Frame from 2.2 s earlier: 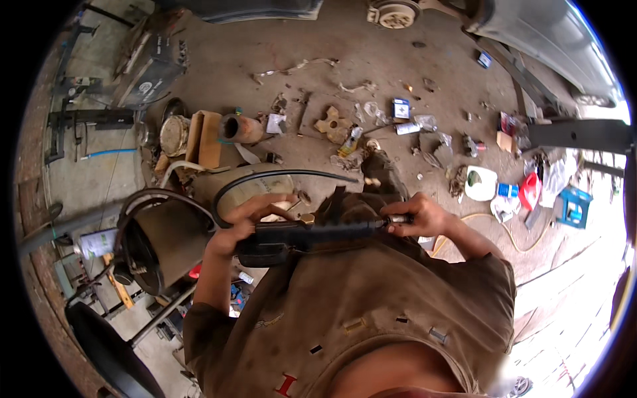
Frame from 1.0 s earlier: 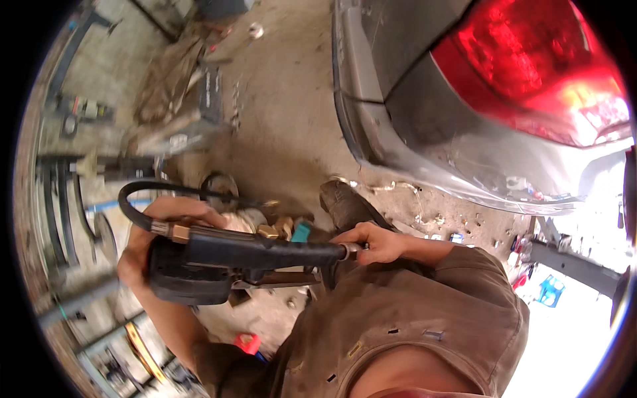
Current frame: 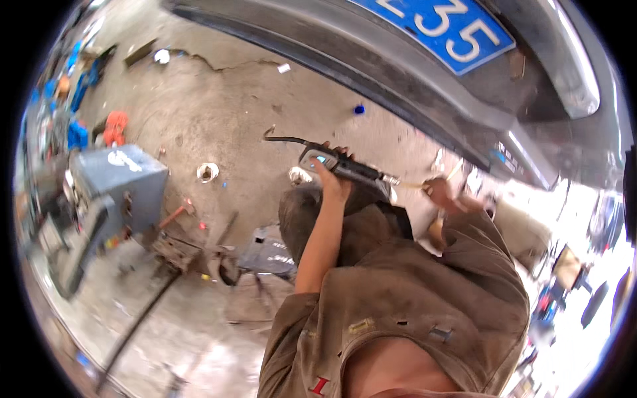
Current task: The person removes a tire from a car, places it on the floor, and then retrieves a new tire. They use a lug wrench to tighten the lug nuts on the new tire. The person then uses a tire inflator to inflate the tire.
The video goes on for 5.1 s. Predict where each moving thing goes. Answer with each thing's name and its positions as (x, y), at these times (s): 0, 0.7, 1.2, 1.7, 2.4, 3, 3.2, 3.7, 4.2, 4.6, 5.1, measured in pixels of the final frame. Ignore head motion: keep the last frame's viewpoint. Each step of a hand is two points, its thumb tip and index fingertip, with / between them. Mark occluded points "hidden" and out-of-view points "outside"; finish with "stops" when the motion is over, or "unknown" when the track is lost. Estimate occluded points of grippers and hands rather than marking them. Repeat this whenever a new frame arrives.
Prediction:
digital tire inflator with black hose: (330, 164) (162, 145) (107, 124) (99, 54) outside outside outside outside outside outside outside
yellow air hose: (416, 185) (272, 123) (209, 82) (172, 41) outside outside outside outside outside outside outside
left hand: (306, 159)/(329, 145) (138, 154)/(156, 136) (95, 133)/(105, 117) (88, 60)/(100, 48) unknown
right hand: (423, 189)/(424, 185) (283, 115)/(292, 114) (196, 87)/(204, 85) (167, 44)/(173, 39) unknown

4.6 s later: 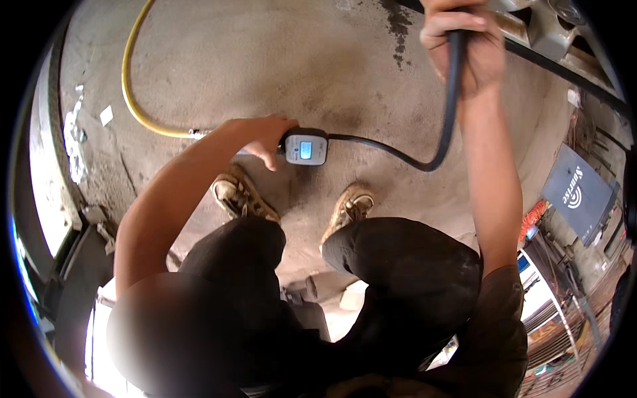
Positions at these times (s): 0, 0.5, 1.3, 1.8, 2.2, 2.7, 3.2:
digital tire inflator with black hose: (304, 147) (329, 113) (327, 121) (327, 115) (329, 118) (348, 102) (317, 130)
yellow air hose: (126, 80) (130, 30) (132, 27) (139, 18) (139, 20) (136, 22) (116, 41)
left hand: (272, 171)/(294, 131) (279, 111)/(280, 96) (278, 113)/(291, 84) (276, 110)/(284, 88) (275, 112)/(280, 87) (276, 97)/(281, 78) (237, 102)/(250, 85)
right hand: outside (518, 170)/(486, 122) (508, 102)/(447, 58) (493, 68)/(519, 66) (541, 77)/(534, 65) unknown

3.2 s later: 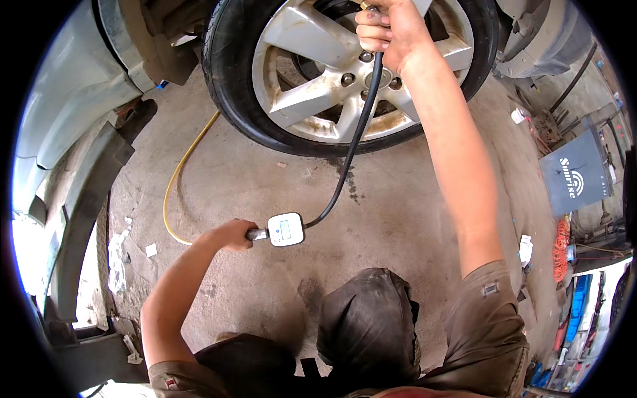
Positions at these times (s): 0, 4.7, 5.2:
digital tire inflator with black hose: (285, 230) (304, 208) (308, 205)
left hand: (249, 244)/(256, 234) (271, 229)/(272, 218) (276, 227)/(275, 216)

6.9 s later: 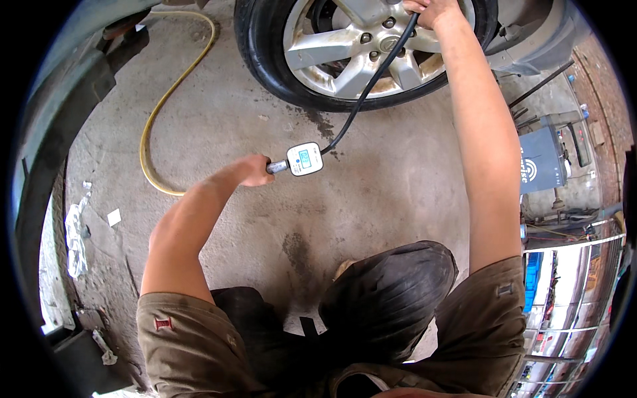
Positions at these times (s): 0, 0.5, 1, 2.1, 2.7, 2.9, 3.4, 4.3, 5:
yellow air hose: (157, 109) (157, 115) (156, 120) (152, 126) (151, 123) (152, 122) (151, 123) (150, 126) (147, 136)

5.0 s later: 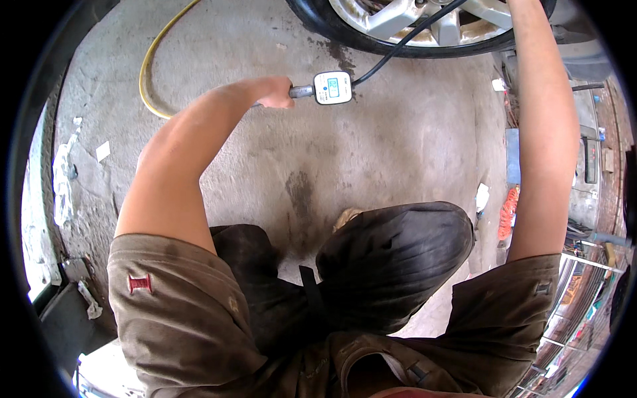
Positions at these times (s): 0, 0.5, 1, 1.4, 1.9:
yellow air hose: (147, 58) (146, 66) (147, 63) (158, 40) (153, 45)

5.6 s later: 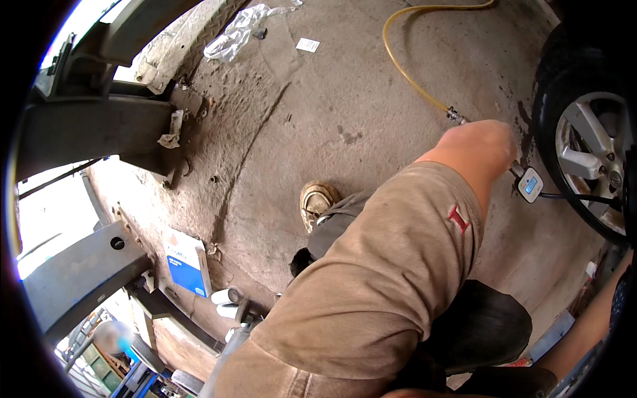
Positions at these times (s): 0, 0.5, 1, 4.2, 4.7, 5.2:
yellow air hose: (387, 40) (389, 38) (407, 16) (470, 23) (466, 19) (463, 15)
left hand: (502, 168)/(499, 162) (503, 163)/(501, 158) (496, 166)/(489, 157) stops

